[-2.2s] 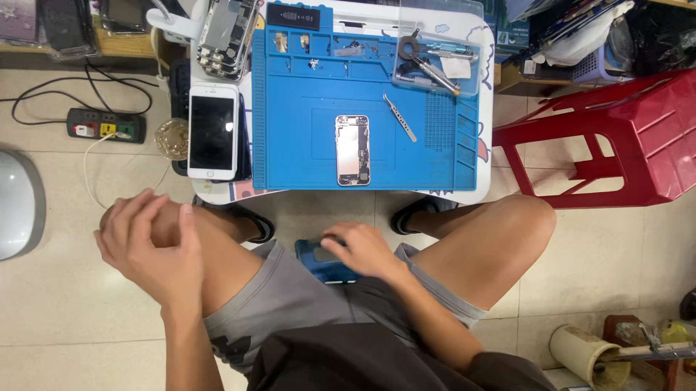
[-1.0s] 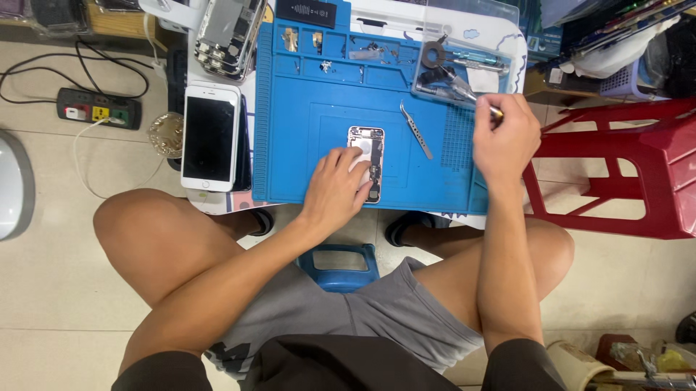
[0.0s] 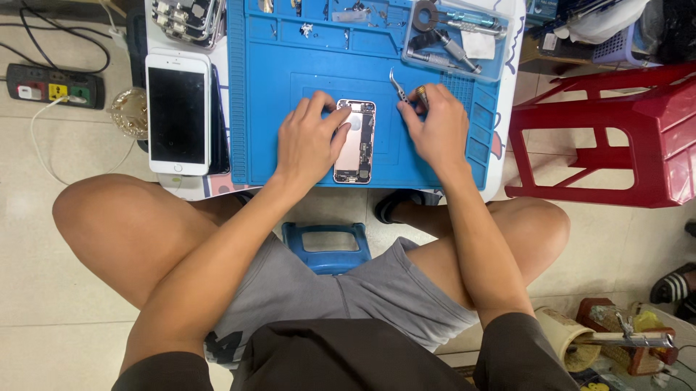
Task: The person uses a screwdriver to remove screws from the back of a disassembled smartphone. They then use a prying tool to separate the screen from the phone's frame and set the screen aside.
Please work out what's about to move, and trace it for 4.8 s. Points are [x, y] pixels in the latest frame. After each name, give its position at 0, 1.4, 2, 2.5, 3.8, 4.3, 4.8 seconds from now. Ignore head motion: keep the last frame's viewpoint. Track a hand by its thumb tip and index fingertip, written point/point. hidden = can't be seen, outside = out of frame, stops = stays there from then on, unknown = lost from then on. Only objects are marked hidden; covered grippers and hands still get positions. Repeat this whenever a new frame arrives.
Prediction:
silver screwdriver with gold cap: [416, 97] [472, 69] [474, 76] [473, 77] [393, 121] [365, 111] [358, 106]
curved metal tweezers: [403, 96] [432, 114] stops
left hand: [346, 125]/[346, 116] [348, 110]/[346, 104] [347, 109]/[348, 97] [347, 115]/[347, 93] [306, 77]/[307, 75] [319, 92]/[319, 90] [319, 89]/[319, 88]
right hand: [403, 106]/[413, 101] [453, 72]/[468, 55] [470, 78]/[464, 64] [462, 74]/[462, 72] [373, 126]/[400, 142] [352, 110]/[348, 106] [356, 112]/[358, 105]

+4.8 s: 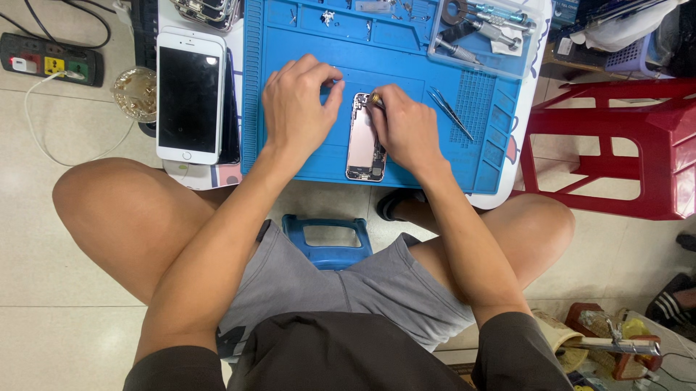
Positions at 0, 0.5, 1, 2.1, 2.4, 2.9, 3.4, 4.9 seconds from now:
silver screwdriver with gold cap: [376, 101] [401, 87] [405, 88] [375, 99] [374, 98] [376, 101] [375, 108] [376, 100]
left hand: [339, 81]/[339, 80] [303, 51]/[302, 45] [316, 85]/[315, 57] [342, 96]/[348, 78] [361, 104]/[358, 94] [361, 109]/[358, 108] [361, 107]/[358, 109] [356, 126]/[348, 102]
right hand: [374, 108]/[376, 101] [397, 92]/[399, 92] [402, 94]/[408, 91] [371, 105]/[377, 103] [372, 105]/[377, 103] [375, 109]/[373, 105] [375, 108]/[372, 105] [373, 109]/[375, 110]

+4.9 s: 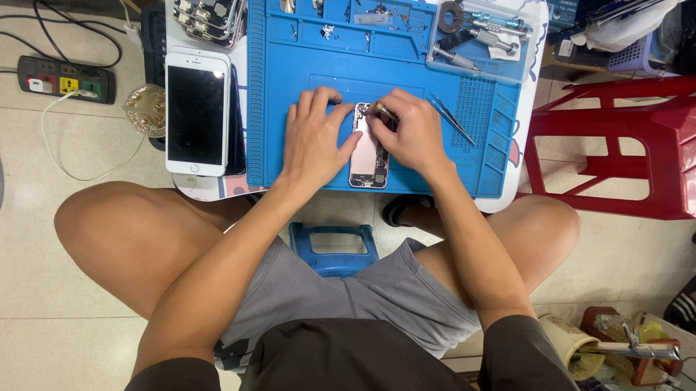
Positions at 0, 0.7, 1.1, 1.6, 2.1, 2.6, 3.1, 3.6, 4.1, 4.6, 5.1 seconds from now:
silver screwdriver with gold cap: [376, 109] [380, 110] [375, 110] [376, 109] [376, 109] [375, 109] [376, 109] [439, 86] [432, 104] [431, 101] [442, 114]
left hand: [357, 135]/[349, 112] [357, 134]/[351, 111] [357, 134]/[351, 111] [356, 134]/[350, 111] [357, 134]/[351, 111] [357, 134]/[351, 110] [357, 134]/[351, 110] [344, 102]/[337, 85] [347, 91]/[345, 86] [341, 81]/[343, 93] [341, 89]/[336, 93]
right hand: [374, 117]/[376, 119] [374, 119]/[372, 115] [374, 118]/[375, 116] [374, 116]/[376, 116] [375, 118]/[379, 119] [376, 117]/[379, 118] [376, 117]/[380, 119] [435, 77]/[416, 83] [419, 104]/[416, 104] [419, 102]/[417, 104] [432, 114]/[424, 109]

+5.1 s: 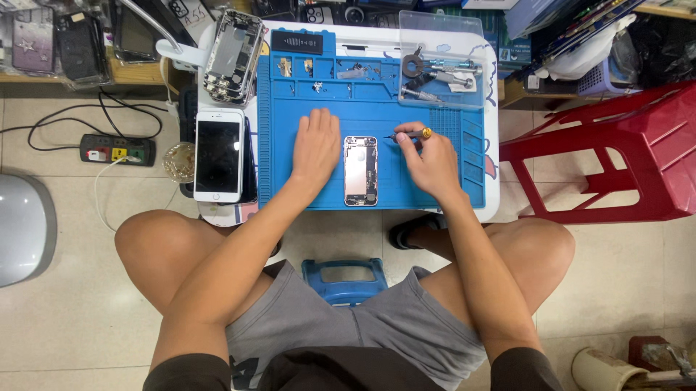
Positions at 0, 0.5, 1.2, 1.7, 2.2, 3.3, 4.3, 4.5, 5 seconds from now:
silver screwdriver with gold cap: [411, 135] [437, 116] [431, 126] [410, 127] [412, 130] [422, 132] [410, 139] stops
left hand: [331, 127]/[328, 131] [318, 132]/[323, 142] [354, 134]/[363, 135] [357, 131]/[367, 132] stops
right hand: [402, 135]/[397, 133] [410, 116]/[416, 112] [399, 125]/[403, 123] [383, 124]/[385, 126] [395, 126]/[394, 125] [391, 129]/[392, 128] [377, 133]/[380, 132] stops

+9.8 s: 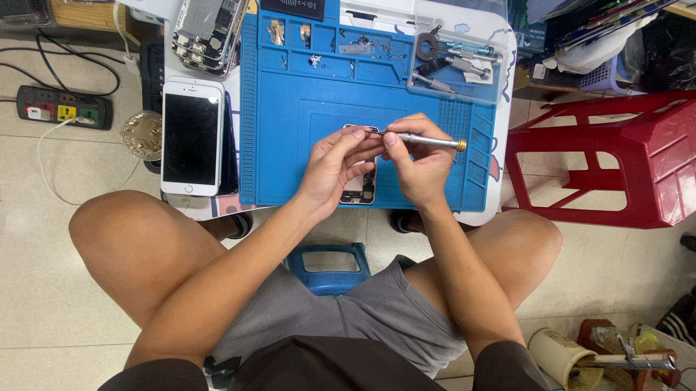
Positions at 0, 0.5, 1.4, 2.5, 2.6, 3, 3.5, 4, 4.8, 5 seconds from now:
silver screwdriver with gold cap: [422, 140] [424, 140] [422, 140] [421, 138] [421, 138] [419, 138] [420, 138] [438, 125] [390, 120] [387, 122]
left hand: [362, 132]/[372, 131] [357, 128]/[373, 130] [361, 130]/[373, 129] [359, 130]/[372, 126] [360, 131]/[372, 127] [359, 131]/[372, 128] [359, 130]/[371, 128] [342, 115]/[349, 106] [348, 168]/[350, 137] [348, 168]/[351, 138]
right hand: [388, 132]/[389, 130] [389, 132]/[390, 130] [387, 131]/[389, 131] [387, 130]/[388, 129] [386, 130]/[387, 130] [386, 132]/[387, 130] [385, 131]/[386, 129] [406, 118]/[405, 119] [369, 121]/[368, 129] [367, 121]/[368, 130]

